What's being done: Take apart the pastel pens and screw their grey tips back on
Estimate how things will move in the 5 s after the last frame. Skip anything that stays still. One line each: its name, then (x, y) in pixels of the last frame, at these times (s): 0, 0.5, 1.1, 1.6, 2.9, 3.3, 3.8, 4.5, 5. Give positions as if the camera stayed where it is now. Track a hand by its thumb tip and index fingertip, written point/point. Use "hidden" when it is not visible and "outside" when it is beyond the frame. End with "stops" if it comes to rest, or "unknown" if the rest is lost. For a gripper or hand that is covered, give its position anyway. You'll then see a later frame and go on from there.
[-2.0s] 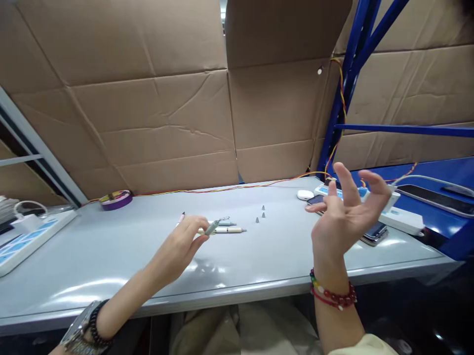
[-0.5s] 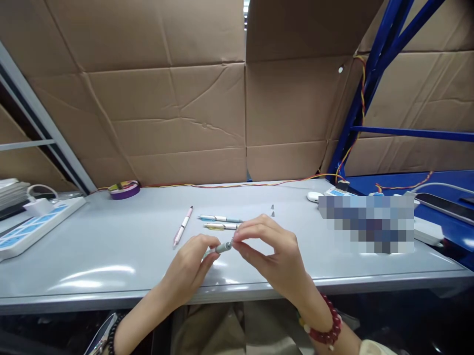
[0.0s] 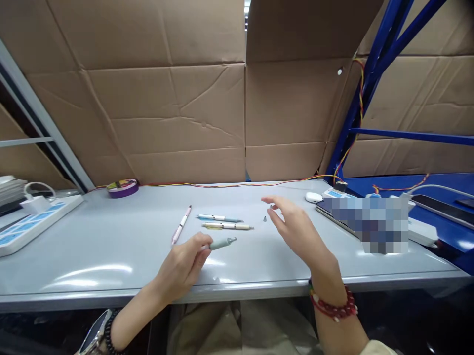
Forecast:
pastel green pen: (211, 247) (220, 244) (218, 235) (219, 236) (220, 243) (220, 243) (212, 235) (202, 240) (146, 231)
grey pen tip: (264, 219) (254, 222) (236, 227) (236, 229) hidden (241, 238) (242, 225) (244, 231) (175, 259)
left hand: (205, 249)/(212, 249) (214, 247)/(218, 246) (212, 240)/(215, 240) (212, 242)/(216, 241) (214, 246)/(218, 244) (214, 246)/(218, 244) (209, 245)/(210, 233) (191, 249)/(189, 242) (121, 201)/(132, 217)
right hand: (273, 215)/(261, 203) (278, 231)/(260, 227) (243, 226)/(234, 227) (241, 229)/(235, 230) (234, 236)/(238, 248) (238, 243)/(234, 239) (240, 231)/(236, 226) (239, 234)/(243, 233) (259, 217)/(251, 213)

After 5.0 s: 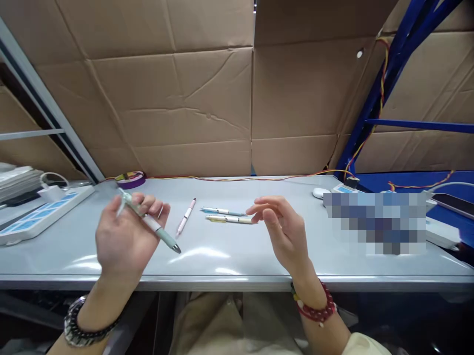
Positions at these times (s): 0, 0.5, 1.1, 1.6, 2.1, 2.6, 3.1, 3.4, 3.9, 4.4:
pastel green pen: (150, 221) (137, 224) (162, 201) (180, 216) stops
pastel yellow pen: (231, 219) (231, 219) (231, 219) (231, 219) (240, 217) (215, 233) (221, 234) stops
grey pen tip: (178, 249) (174, 239) (181, 214) (185, 199) stops
left hand: (125, 191)/(135, 207) (90, 198)/(109, 223) (168, 203)/(172, 201) (199, 228)/(205, 215) (226, 223)/(226, 226) (207, 235)/(208, 236) (208, 234)/(208, 235) (208, 234)/(208, 235) stops
right hand: (263, 211)/(254, 206) (270, 206)/(258, 208) (322, 184)/(314, 180) (292, 197)/(285, 195) (291, 210)/(281, 204) (287, 218)/(276, 207) (285, 224)/(278, 225) (286, 225)/(284, 229) (280, 213)/(286, 222) (277, 203)/(294, 218)

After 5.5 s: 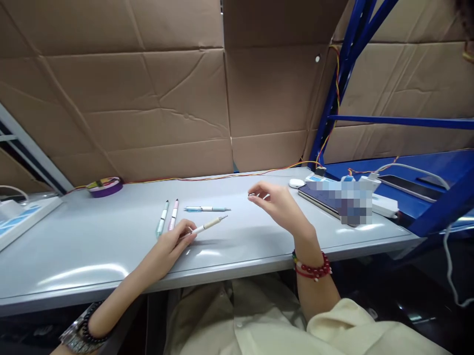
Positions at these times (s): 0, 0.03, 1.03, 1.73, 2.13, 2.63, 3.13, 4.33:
pastel yellow pen: (201, 228) (201, 227) (204, 225) (208, 227) (212, 222) (213, 229) stops
grey pen tip: (250, 195) (250, 196) (237, 204) (235, 214) (236, 212) (234, 215) (232, 218) (233, 221)
left hand: (196, 233)/(196, 235) (195, 233)/(196, 235) (195, 230)/(197, 234) (198, 231)/(200, 235) (205, 227)/(206, 233) (203, 233)/(206, 240) (201, 230)/(203, 237) (204, 232)/(207, 238)
right hand: (252, 196)/(249, 198) (252, 197)/(248, 198) (240, 207)/(235, 206) (237, 216)/(231, 216) (237, 216)/(232, 215) (233, 214)/(240, 233) (235, 217)/(236, 226) (234, 217)/(237, 224)

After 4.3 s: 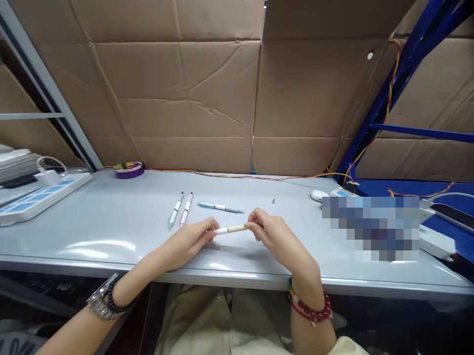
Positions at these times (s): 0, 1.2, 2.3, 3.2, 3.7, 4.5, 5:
pastel yellow pen: (224, 230) (222, 225) (175, 247) (154, 233) (188, 187) (206, 210) (201, 212)
pastel blue pen: (220, 207) (220, 207) (220, 207) (220, 207) (220, 207) (220, 207) (241, 205)
grey pen tip: (247, 227) (250, 224) (212, 251) (197, 233) (203, 214) (223, 200) (219, 199)
left hand: (214, 232)/(216, 238) (216, 230)/(217, 228) (134, 229)/(144, 255) (95, 230)/(121, 243) (182, 164)/(191, 175) (210, 217)/(206, 221) (237, 203)/(237, 205)
right hand: (247, 223)/(249, 230) (251, 226)/(250, 232) (300, 204)/(282, 218) (301, 203)/(283, 218) (313, 179)/(309, 184) (286, 199)/(283, 203) (303, 222)/(315, 238)

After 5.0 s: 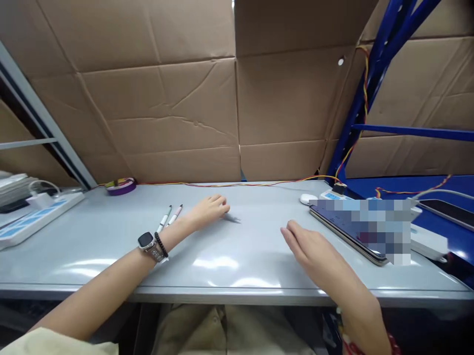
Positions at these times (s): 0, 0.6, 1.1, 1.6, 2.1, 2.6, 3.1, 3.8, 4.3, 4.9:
pastel blue pen: (228, 215) (221, 251) (222, 256) (220, 262) (220, 265) (220, 267) (222, 269) (218, 270) (225, 270) (205, 261)
grey pen tip: hidden (252, 250) (250, 255) (249, 256) (243, 261) (243, 260) (242, 263) (241, 266) (259, 264) (240, 267)
left hand: (224, 213)/(225, 216) (217, 251)/(227, 247) (217, 258)/(228, 252) (219, 265)/(225, 259) (221, 268)/(226, 262) (223, 268)/(228, 266) (225, 270)/(229, 268) (223, 270)/(229, 267) (222, 277)/(222, 264) (184, 243)/(188, 260)
right hand: (284, 232)/(296, 248) (259, 253)/(253, 246) (257, 255)/(251, 251) (256, 257)/(251, 254) (252, 263)/(247, 259) (253, 261)/(248, 259) (249, 260)/(253, 273) (249, 266)/(248, 265) (268, 255)/(274, 281) (254, 261)/(257, 278)

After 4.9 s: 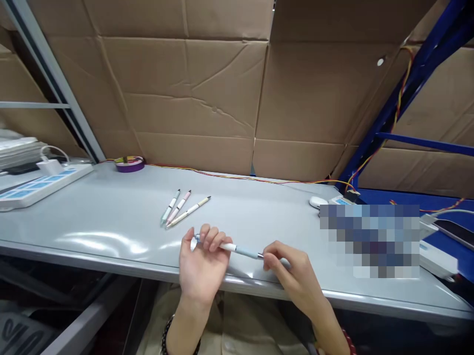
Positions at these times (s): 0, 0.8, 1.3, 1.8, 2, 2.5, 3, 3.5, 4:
pastel green pen: (170, 207) (170, 207) (170, 207) (178, 196) (179, 197) (183, 200) stops
pastel blue pen: (229, 247) (206, 246) (224, 231) (207, 209) (208, 202) (210, 215) stops
pastel pink pen: (179, 208) (179, 208) (179, 208) (184, 197) (185, 200) (188, 211) stops
grey pen tip: (179, 190) (179, 190) (179, 190) (180, 191) (185, 190) (199, 187) stops
grey pen tip: (261, 256) (238, 254) (225, 207) (225, 202) (216, 195) (226, 201) stops
left hand: (195, 227)/(200, 243) (171, 230)/(179, 250) (225, 259)/(227, 252) (202, 215)/(201, 193) (201, 211)/(215, 195) (253, 237)/(266, 229) (245, 245)/(257, 234) (245, 239)/(245, 236) (245, 237)/(244, 234)
right hand: (266, 253)/(266, 270) (268, 249)/(269, 270) (264, 251)/(269, 272) (262, 251)/(269, 273) (262, 251)/(269, 273) (201, 284)/(203, 240) (222, 256)/(219, 227) (209, 279)/(210, 275) (226, 269)/(222, 278)

